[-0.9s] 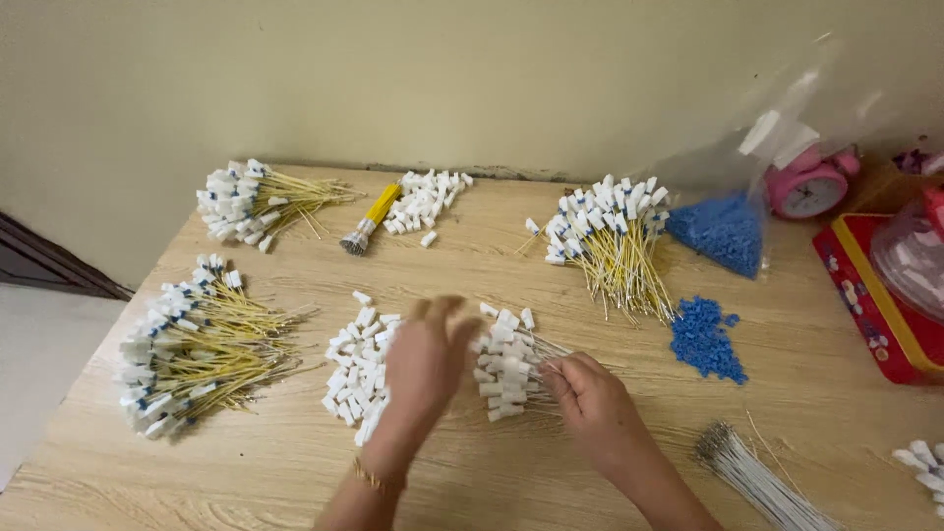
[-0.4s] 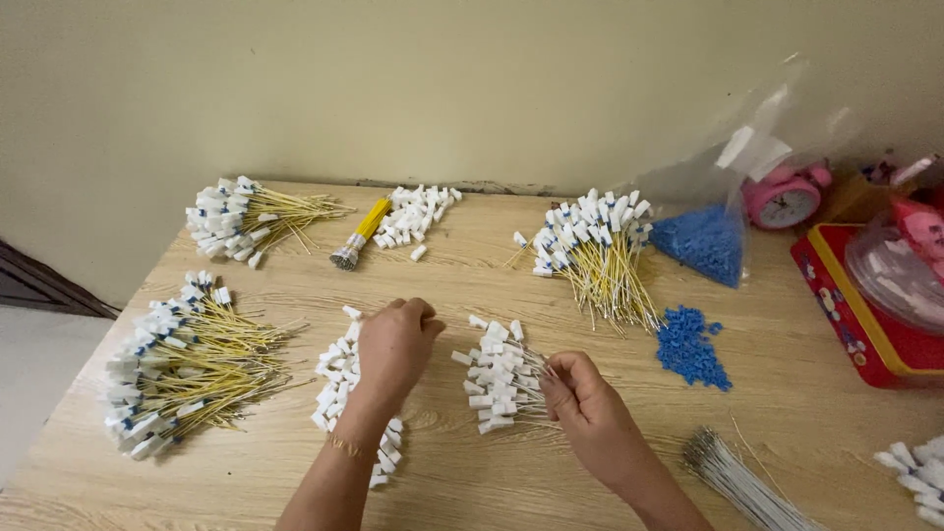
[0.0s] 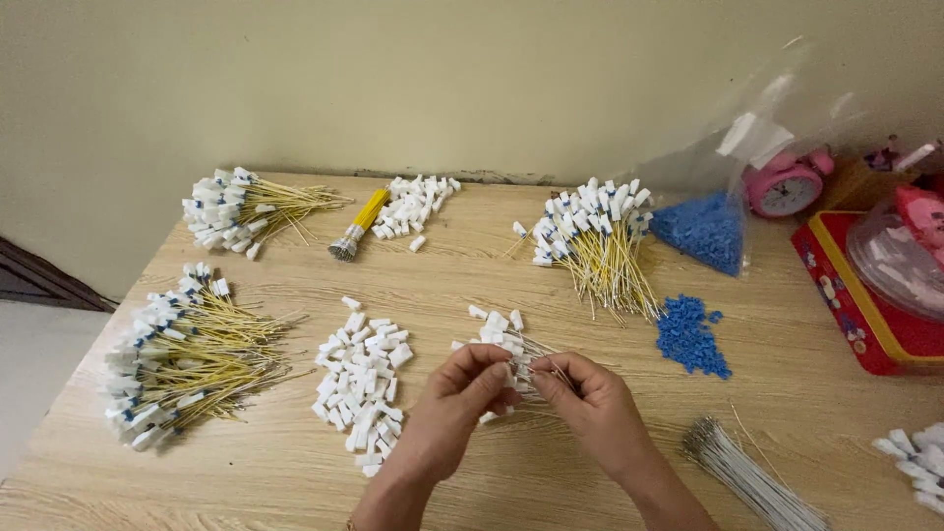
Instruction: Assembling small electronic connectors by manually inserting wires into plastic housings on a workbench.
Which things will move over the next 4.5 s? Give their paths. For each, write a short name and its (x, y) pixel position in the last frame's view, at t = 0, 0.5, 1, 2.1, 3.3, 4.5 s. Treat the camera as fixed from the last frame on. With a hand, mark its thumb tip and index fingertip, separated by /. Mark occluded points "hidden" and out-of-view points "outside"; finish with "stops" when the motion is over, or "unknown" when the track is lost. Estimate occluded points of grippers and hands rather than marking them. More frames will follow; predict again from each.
small bunch of thin grey wires: (549, 373) (555, 377) (552, 380) (547, 383) (538, 372) (535, 392)
left hand: (501, 368)/(509, 363) (509, 369)/(516, 370) (483, 359)/(501, 344) (492, 367)/(505, 356) (406, 363)/(400, 351) (486, 364)/(489, 356)
right hand: (539, 382)/(531, 373) (538, 384)/(535, 372) (535, 384)/(542, 380) (540, 388)/(545, 374) (537, 389)/(532, 356) (524, 402)/(528, 389)

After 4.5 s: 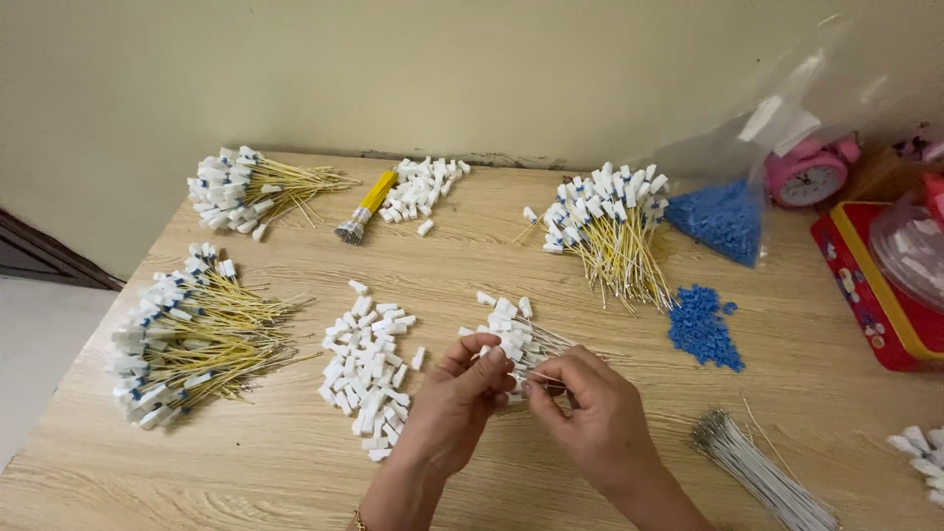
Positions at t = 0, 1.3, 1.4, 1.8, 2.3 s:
white plastic connector housing: (488, 353) (503, 362) (503, 363) (505, 366) hidden
small bunch of thin grey wires: (544, 382) (547, 374) (547, 374) (544, 378) (544, 353)
left hand: (495, 352)/(498, 344) (515, 360)/(512, 356) (516, 360)/(512, 358) (519, 363)/(514, 359) (432, 361)/(417, 352)
right hand: (533, 392)/(537, 379) (535, 386)/(541, 374) (536, 384)/(542, 372) (535, 389)/(540, 379) (544, 361)/(539, 357)

